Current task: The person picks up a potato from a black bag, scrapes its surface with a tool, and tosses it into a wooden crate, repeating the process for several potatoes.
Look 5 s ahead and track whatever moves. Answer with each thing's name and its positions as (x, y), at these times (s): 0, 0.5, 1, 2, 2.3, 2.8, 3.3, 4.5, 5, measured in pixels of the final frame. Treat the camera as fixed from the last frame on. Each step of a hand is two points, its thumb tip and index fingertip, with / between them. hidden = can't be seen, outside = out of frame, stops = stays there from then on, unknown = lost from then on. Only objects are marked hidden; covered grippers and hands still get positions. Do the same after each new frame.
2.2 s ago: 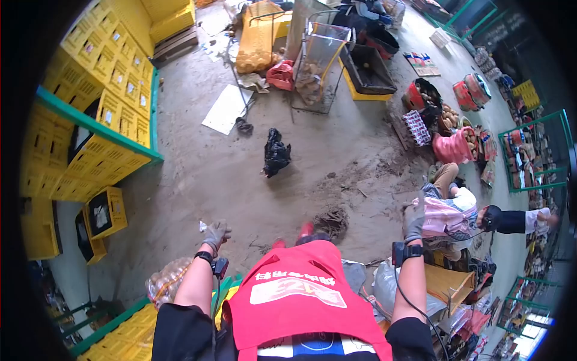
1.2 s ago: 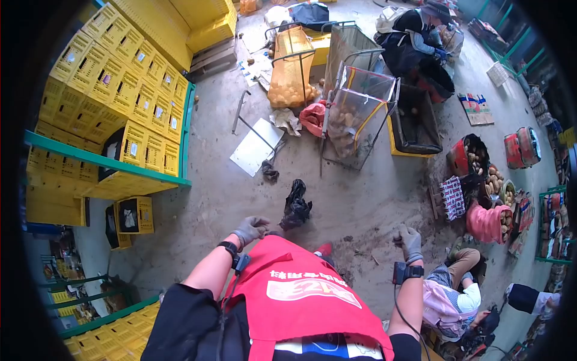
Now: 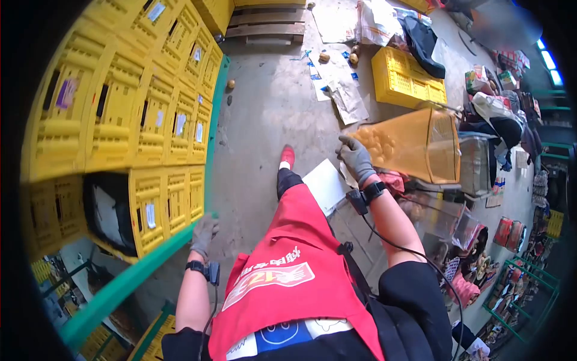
blue plastic ribbon: (297, 58) (297, 58) (297, 58) (304, 20) (316, 56) (289, 261) (305, 358) outside outside
left hand: (209, 212)/(212, 212) (234, 70)/(234, 73) (231, 62)/(228, 66) outside (335, 10)/(332, 16) (315, 269)/(309, 267) outside outside outside
right hand: (340, 140)/(339, 135) (323, 34)/(324, 37) (303, 44)/(308, 44) outside (333, 29)/(325, 33) (267, 351)/(259, 336) outside outside outside

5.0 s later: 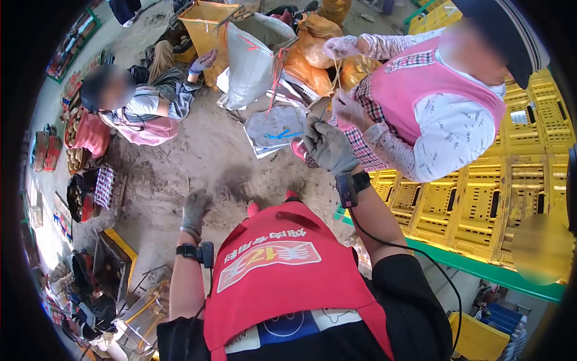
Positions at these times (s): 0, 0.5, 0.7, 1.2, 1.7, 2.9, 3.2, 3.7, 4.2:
left hand: (202, 193)/(204, 189) (195, 213)/(197, 210) (203, 252)/(203, 249) (195, 309)/(200, 306) (143, 292)/(147, 290) (77, 282)/(79, 280) (101, 273)/(105, 269) (107, 266)/(113, 265) (129, 297)/(132, 295)
right hand: (318, 126)/(313, 121) (292, 159)/(291, 157) (260, 205)/(258, 206) (193, 202)/(196, 205) (150, 188)/(154, 187) (70, 208)/(72, 207) (65, 230)/(66, 229) (78, 254)/(79, 249) (70, 245)/(72, 241)

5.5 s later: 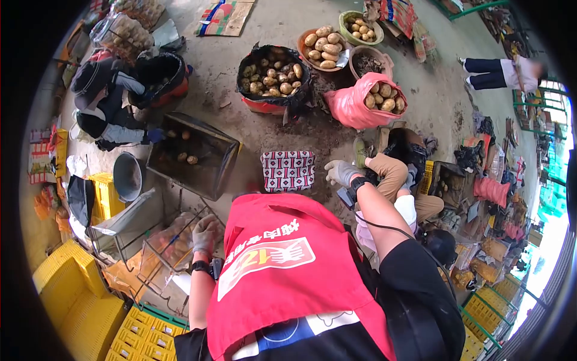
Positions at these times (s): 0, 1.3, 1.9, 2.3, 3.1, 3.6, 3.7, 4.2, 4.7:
large oval potato: (286, 88) (286, 88) (286, 88) (284, 87) (281, 84) (291, 82) (292, 80) (296, 83) (295, 87)
left hand: (210, 220)/(212, 216) (196, 126)/(198, 128) (282, 81)/(282, 84) (265, 75)/(266, 77) (278, 88)/(278, 83) (291, 89)/(288, 76) (292, 86)/(290, 74) (295, 89)/(293, 76) (295, 91)/(293, 81)
right hand: (327, 174)/(324, 171) (314, 95)/(314, 90) (313, 70)/(314, 71) (281, 88)/(288, 81) (279, 94)/(282, 77) (295, 86)/(297, 75) (297, 84)/(299, 73) (302, 83)/(302, 77) (307, 83)/(304, 82)

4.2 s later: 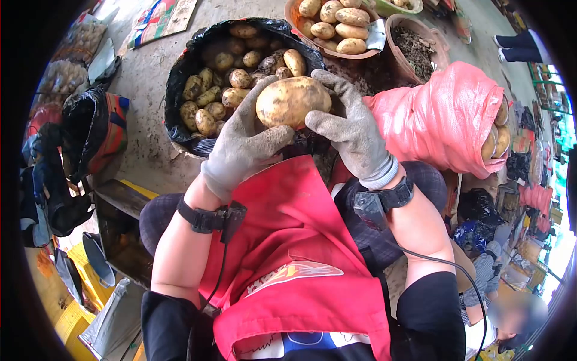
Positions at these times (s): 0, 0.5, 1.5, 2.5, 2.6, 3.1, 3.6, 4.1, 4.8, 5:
large oval potato: (293, 102) (293, 117) (286, 117) (296, 126) (293, 125) (270, 116) (276, 132) (276, 126) (275, 119) (278, 119)
left hand: (294, 136)/(279, 81) (293, 145)/(283, 98) (292, 152)/(277, 88) (306, 159)/(286, 100) (305, 162)/(283, 101) (279, 149)/(259, 89) (299, 152)/(271, 94) (294, 155)/(275, 98) (293, 139)/(286, 87) (299, 148)/(276, 86)
right hand: (316, 106)/(310, 81) (333, 102)/(320, 97) (330, 110)/(318, 92) (299, 133)/(311, 102) (307, 121)/(313, 100) (316, 118)/(311, 105) (285, 142)/(305, 91) (322, 107)/(320, 87) (332, 109)/(343, 80) (332, 108)/(340, 70)

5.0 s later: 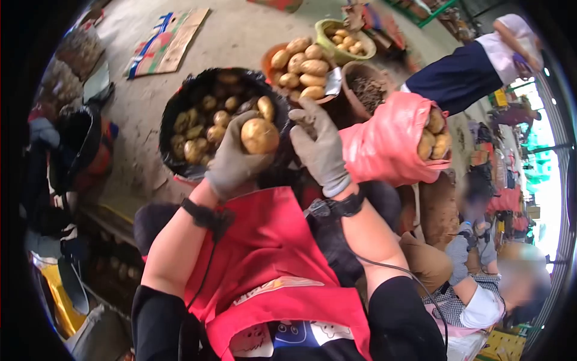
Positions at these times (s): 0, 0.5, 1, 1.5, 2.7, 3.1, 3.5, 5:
large oval potato: (260, 136) (272, 142) (106, 263) hidden hidden hidden hidden (162, 295)
dirt-speckled oblong potato: (192, 151) (192, 151) (192, 151) (192, 151) (189, 132) (262, 129) (284, 133) hidden
left hand: (274, 155)/(260, 114) (283, 164)/(272, 122) (106, 265)/(107, 257) (117, 197)/(118, 191) (187, 146)/(190, 123) (182, 104)/(184, 96) (188, 120)/(186, 108) unknown
right hand: (295, 127)/(301, 104) (292, 118)/(297, 107) (281, 143)/(282, 126) (278, 146)/(276, 133) (260, 151)/(267, 128) (274, 123)/(269, 118) (284, 114)/(288, 115) (276, 131)/(261, 118)

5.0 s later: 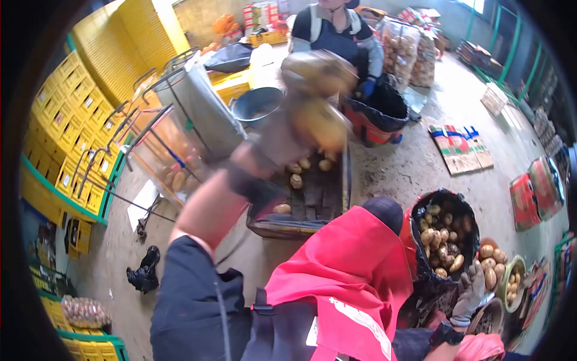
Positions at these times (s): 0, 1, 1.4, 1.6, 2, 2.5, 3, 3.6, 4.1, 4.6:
long smooth yellow potato: (457, 263) (457, 263) (457, 263) (457, 263) (459, 266) (461, 271) (455, 264) (434, 198) hidden hidden
left hand: (324, 125)/(330, 101) (391, 142)/(404, 137) (459, 236)/(457, 233) (455, 262)/(465, 252) (456, 269)/(467, 256) (489, 253)/(484, 270) (470, 273)/(478, 259) (440, 204)/(444, 175) (152, 108)/(167, 96) (382, 119)/(398, 124)
right hand: (482, 274)/(480, 264) (487, 283)/(488, 276) (474, 290)/(477, 288) (475, 285)/(482, 281) (476, 283)/(483, 280) (478, 278)/(479, 278) (475, 279)/(479, 267) (467, 284)/(467, 277) (461, 277)/(461, 273) (468, 285)/(465, 285)

